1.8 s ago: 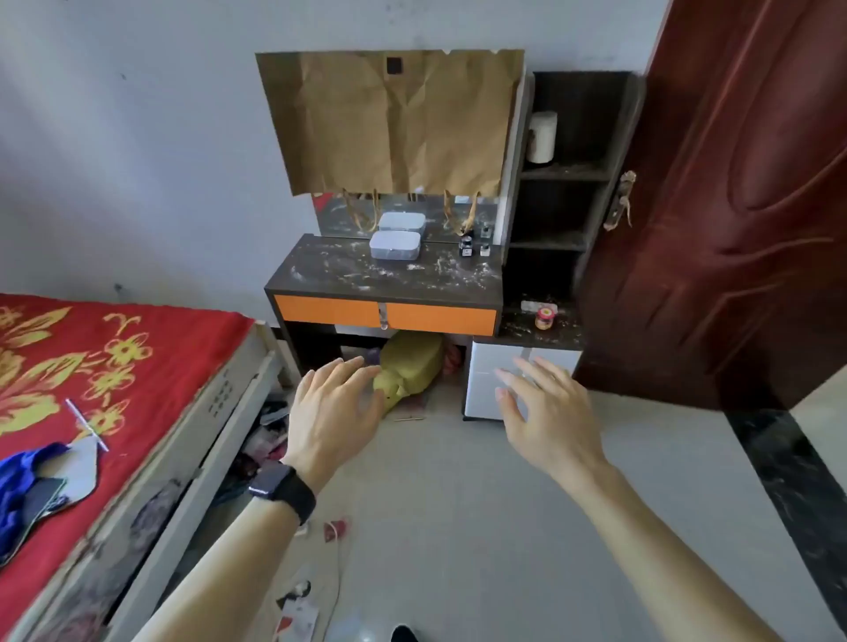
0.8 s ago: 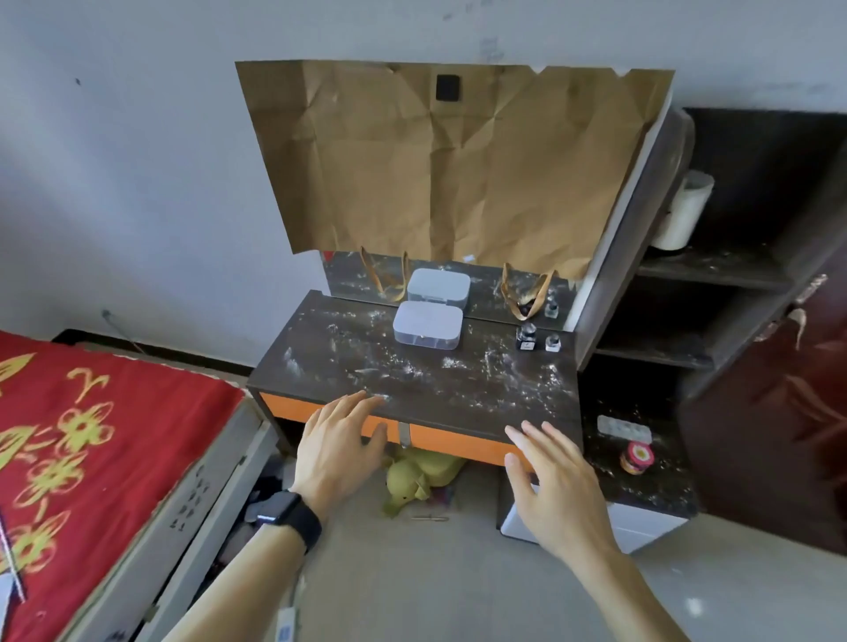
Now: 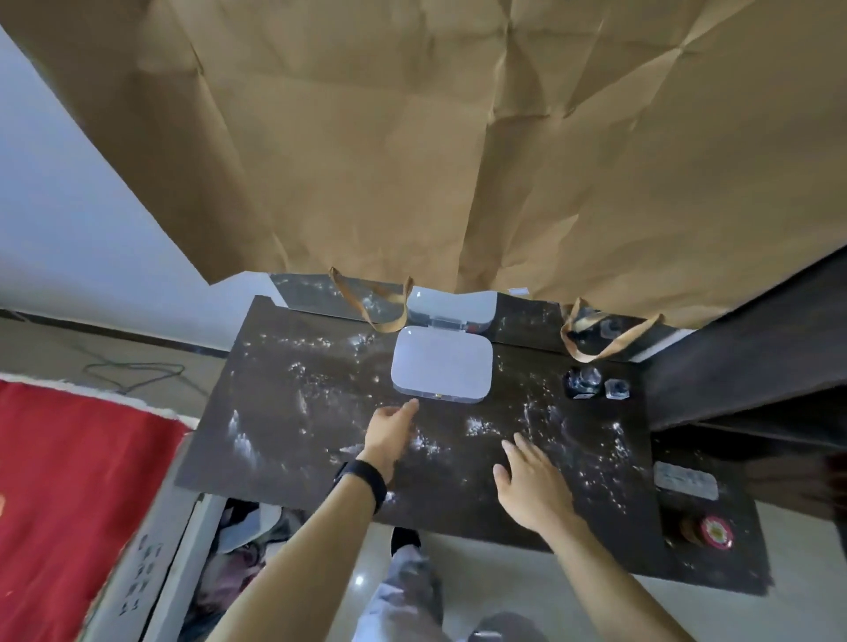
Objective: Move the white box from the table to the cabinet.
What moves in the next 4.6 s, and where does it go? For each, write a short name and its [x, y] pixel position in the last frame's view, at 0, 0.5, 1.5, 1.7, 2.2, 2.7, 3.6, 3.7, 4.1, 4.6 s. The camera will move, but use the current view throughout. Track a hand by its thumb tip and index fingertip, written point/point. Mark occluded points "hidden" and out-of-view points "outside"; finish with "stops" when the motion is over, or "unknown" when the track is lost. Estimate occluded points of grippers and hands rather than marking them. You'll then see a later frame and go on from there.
white rounded box: [442, 364] [441, 362] [550, 433] [628, 478] [817, 537] [805, 445] [818, 419] [815, 418] [807, 401] [807, 394]
left hand: [417, 401]/[408, 416] [440, 379]/[448, 397] [533, 451]/[513, 463] [596, 481]/[565, 443] [796, 542]/[756, 500] [794, 460]/[739, 446] [828, 495]/[833, 442] [826, 492]/[827, 436] [796, 475]/[817, 415] [805, 498]/[809, 438]
right hand: [498, 460]/[505, 435] [480, 413]/[496, 391] [581, 475]/[584, 463] [668, 529]/[659, 511] outside outside outside outside outside outside

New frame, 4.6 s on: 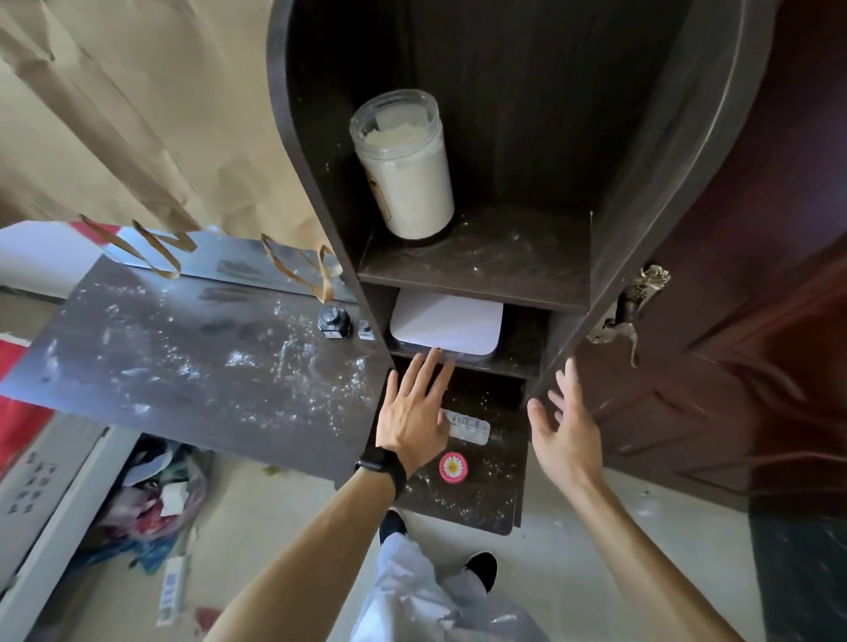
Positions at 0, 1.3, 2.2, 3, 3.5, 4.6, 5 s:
flat clear plastic case: [466, 428] [470, 428] [426, 338] stops
small jar with pink lid: [453, 467] [457, 464] [362, 424] [361, 406] [415, 407] [487, 325] [487, 327]
left hand: [442, 413]/[448, 356] [446, 474]/[448, 445] [373, 426]/[350, 403] [379, 415]/[354, 380] [431, 419]/[411, 391] [377, 359]/[342, 286] [379, 360]/[344, 289]
right hand: [533, 402]/[569, 360] [479, 453]/[492, 427] [444, 361]/[454, 333] [448, 353]/[447, 317] [406, 440]/[428, 399] [468, 342]/[500, 328] [470, 351]/[505, 326]

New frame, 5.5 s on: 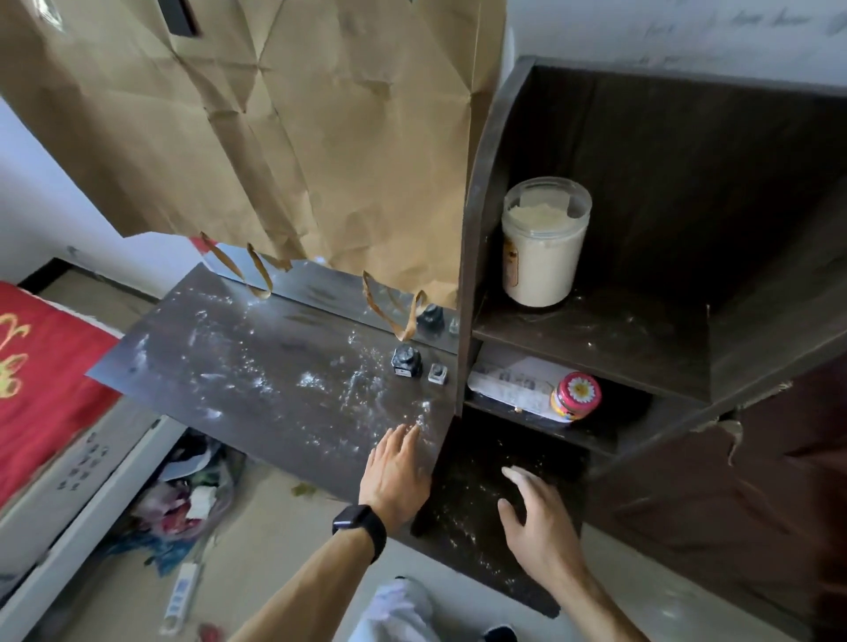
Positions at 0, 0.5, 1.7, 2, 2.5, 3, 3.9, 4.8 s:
larger black ink bottle: [406, 361] [406, 361] [435, 427] [560, 465] [609, 443] [605, 418] [606, 406] [606, 406]
small square ink bottle: [437, 375] [437, 375] [491, 479] [596, 539] [665, 581] [659, 570] [585, 432] [587, 426]
left hand: [422, 466]/[416, 420] [379, 402]/[375, 371] [447, 444]/[429, 442] [578, 490]/[551, 455] [615, 455]/[579, 420] [597, 429]/[586, 442] [470, 373]/[466, 356] [475, 468]/[462, 429]
right hand: [502, 502]/[501, 470] [407, 432]/[421, 406] [476, 472]/[493, 463] [583, 535]/[590, 521] [653, 580]/[661, 554] [642, 574]/[656, 552] [586, 455]/[591, 427] [578, 529]/[582, 504]

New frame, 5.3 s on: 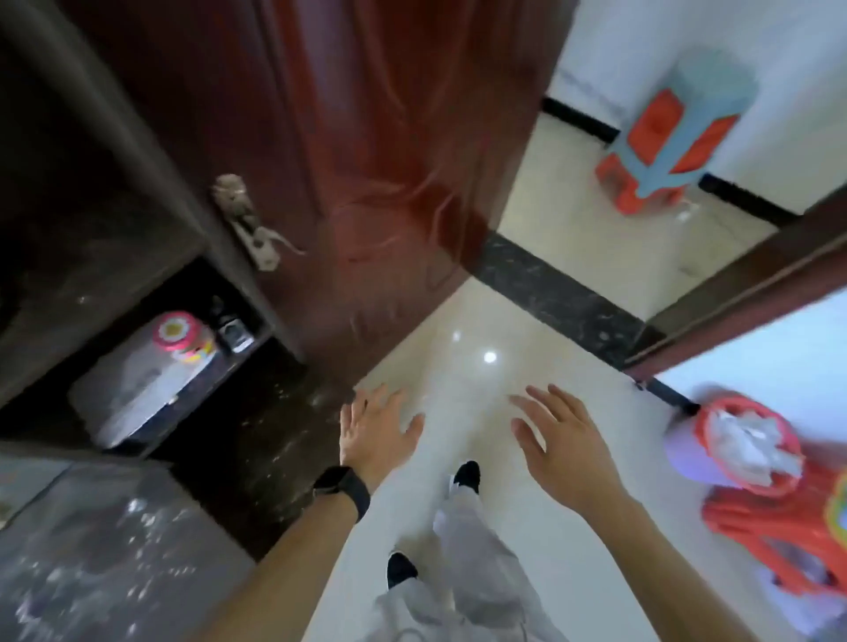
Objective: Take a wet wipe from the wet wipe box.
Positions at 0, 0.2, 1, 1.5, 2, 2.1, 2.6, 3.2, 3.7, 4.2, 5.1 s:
left hand: [420, 412]/[406, 386] [591, 423]/[580, 382] outside outside outside outside outside outside outside outside outside
right hand: [521, 419]/[515, 398] [730, 506]/[718, 477] outside outside outside outside outside outside outside outside outside

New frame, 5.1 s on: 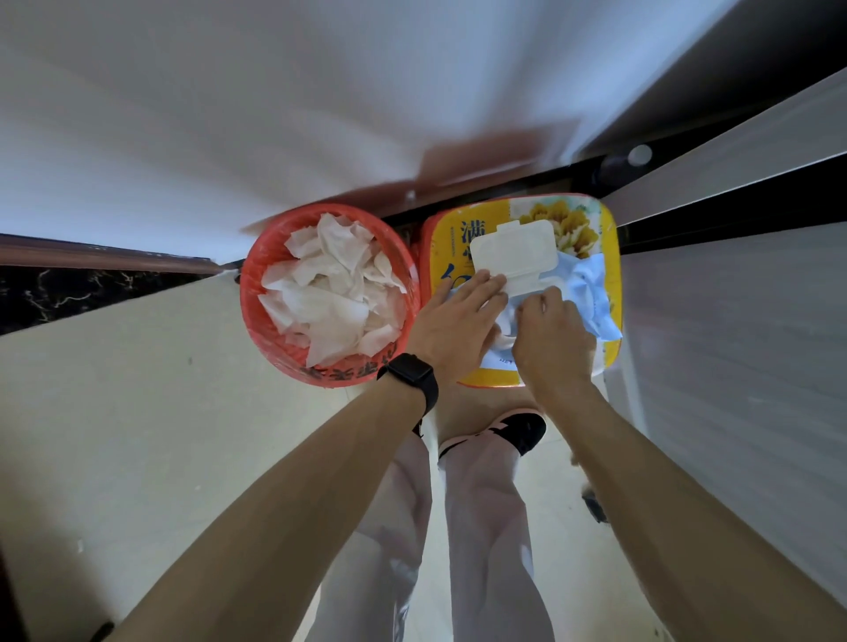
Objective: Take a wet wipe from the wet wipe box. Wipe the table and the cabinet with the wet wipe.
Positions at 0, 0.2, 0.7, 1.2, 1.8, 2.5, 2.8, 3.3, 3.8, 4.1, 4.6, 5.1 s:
white wet wipe: hidden hidden [533, 324] [578, 318] [654, 403] [672, 460] [733, 527] hidden hidden hidden hidden hidden
left hand: [491, 319]/[501, 285] [496, 321]/[514, 292] [491, 332]/[514, 307] [490, 332]/[509, 309] [552, 323]/[525, 225] [506, 370]/[551, 328] [589, 390]/[564, 393] unknown
right hand: [543, 337]/[538, 328] [532, 325]/[537, 322] [529, 334]/[545, 323] [601, 328]/[602, 337] [700, 394]/[687, 396] [720, 446]/[712, 447] [797, 511]/[790, 510] unknown

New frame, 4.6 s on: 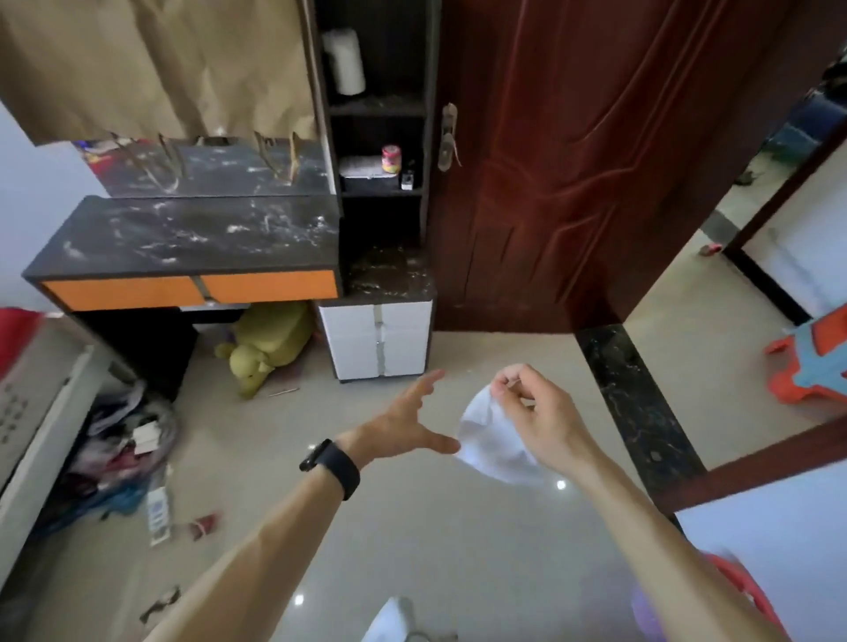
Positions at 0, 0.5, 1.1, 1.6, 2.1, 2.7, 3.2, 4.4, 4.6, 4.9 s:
white wet wipe: [496, 438] [405, 355] [329, 332] [262, 308] [155, 249] [113, 221] [82, 228] [95, 232] [41, 228] [110, 208]
left hand: [460, 444]/[451, 379] [391, 342]/[390, 361] [302, 324]/[304, 331] [240, 317]/[233, 312] [125, 249]/[126, 263] [84, 230]/[77, 228] [66, 241]/[54, 239] [21, 264]/[18, 257] [22, 262]/[20, 257] [34, 250]/[26, 240]
right hand: [497, 386]/[495, 394] [456, 334]/[445, 351] [349, 326]/[349, 314] [284, 298]/[277, 288] [172, 228]/[194, 235] [146, 217]/[135, 211] [102, 219]/[98, 216] [83, 249]/[94, 236] [39, 243]/[41, 230] [97, 224]/[112, 211]

